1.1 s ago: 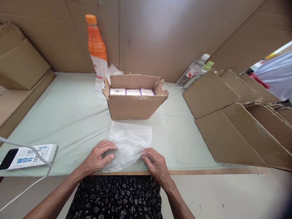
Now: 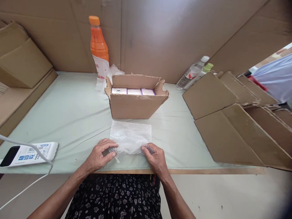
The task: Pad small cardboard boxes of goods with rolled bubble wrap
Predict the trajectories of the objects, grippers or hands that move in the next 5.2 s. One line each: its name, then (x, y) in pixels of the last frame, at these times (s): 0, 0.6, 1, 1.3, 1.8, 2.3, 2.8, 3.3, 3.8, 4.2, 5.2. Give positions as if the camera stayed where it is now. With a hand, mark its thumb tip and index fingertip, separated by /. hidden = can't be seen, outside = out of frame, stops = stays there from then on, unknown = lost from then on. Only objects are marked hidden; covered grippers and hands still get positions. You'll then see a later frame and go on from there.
square bubble wrap sheet: (131, 139) (131, 138) (131, 138) (130, 137) (130, 136) (131, 137) (133, 136) (131, 131) (130, 129) (130, 131) (136, 87)
left hand: (115, 152)/(118, 147) (115, 151)/(118, 147) (115, 151)/(118, 146) (114, 149)/(118, 146) (114, 149)/(117, 146) (123, 152)/(123, 139) (115, 138)/(117, 142) (115, 130)/(114, 135) (120, 130)/(124, 126) (114, 129)/(111, 126) (113, 87)/(114, 90)
right hand: (143, 146)/(143, 152) (144, 147)/(142, 150) (144, 147)/(142, 149) (143, 146)/(141, 148) (144, 143)/(142, 146) (144, 147)/(142, 151) (146, 149)/(146, 142) (147, 133)/(147, 133) (136, 139)/(133, 132) (151, 133)/(151, 130) (159, 92)/(160, 92)

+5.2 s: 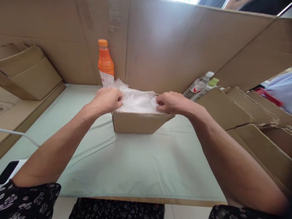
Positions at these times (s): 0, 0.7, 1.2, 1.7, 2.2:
square bubble wrap sheet: (139, 103) (142, 108) (140, 106) (142, 104) (138, 106)
left hand: (117, 103)/(117, 106) (136, 104)/(128, 110) (131, 97)/(126, 103) (139, 103)/(124, 111) (113, 116)/(108, 103)
right hand: (163, 109)/(164, 110) (143, 114)/(148, 110) unknown

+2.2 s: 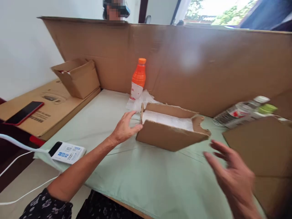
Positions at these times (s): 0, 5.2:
cardboard box of white and purple packs: (170, 130) (39, 96)
right hand: (202, 150)/(208, 140) (75, 101)/(78, 89)

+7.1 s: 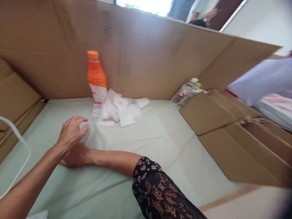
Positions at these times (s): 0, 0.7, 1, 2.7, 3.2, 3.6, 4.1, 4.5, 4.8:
cardboard box of red snack bags: (235, 152) (253, 160) (263, 176) hidden hidden (130, 138) (132, 132) (134, 123) (133, 123)
narrow bubble wrap strip: hidden hidden hidden hidden (166, 114) (174, 125) stops
left hand: (87, 125)/(88, 121) (131, 159)/(129, 150) (130, 168)/(129, 157) unknown
right hand: (67, 161)/(65, 156) (258, 159)/(268, 166) (254, 180)/(250, 182) (130, 104)/(123, 104) (181, 137)/(183, 133) (163, 160)/(162, 148) (154, 147)/(156, 150) (154, 144)/(156, 146) (154, 142)/(151, 138)

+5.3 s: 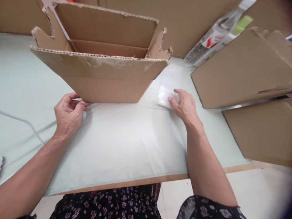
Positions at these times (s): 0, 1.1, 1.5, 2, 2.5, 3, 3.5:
cardboard box of red snack bags: (105, 64) (107, 70) stops
narrow bubble wrap strip: (169, 88) (132, 145) (131, 142) (136, 146) (133, 150) (127, 154) (122, 152)
left hand: (84, 103)/(83, 95) (110, 176)/(121, 166) (112, 162)/(119, 149) (115, 174)/(124, 165) (116, 172)/(124, 163) (116, 165)/(124, 155) (107, 161)/(100, 137)
right hand: (170, 99)/(171, 92) (130, 168)/(130, 159) (129, 184)/(127, 174) (137, 177)/(133, 174) (139, 175)/(135, 171) (138, 169)/(134, 163) (128, 162)/(126, 153)

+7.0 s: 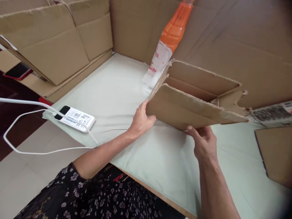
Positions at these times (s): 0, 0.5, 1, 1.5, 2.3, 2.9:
cardboard box of red snack bags: (194, 103) (113, 63) (112, 49) (112, 42) (121, 50) (133, 61)
cardboard box with white contents: (276, 155) (276, 155) (276, 155) (276, 155) (276, 155) outside
left hand: (154, 117)/(152, 100) (121, 104)/(107, 89) (115, 74)/(102, 70) (115, 71)/(108, 68) (164, 142)/(166, 131) (180, 141)/(178, 129)
right hand: (186, 125)/(190, 122) (124, 84)/(135, 73) (121, 98)/(120, 85) (122, 97)/(119, 88) (208, 152)/(212, 142) outside

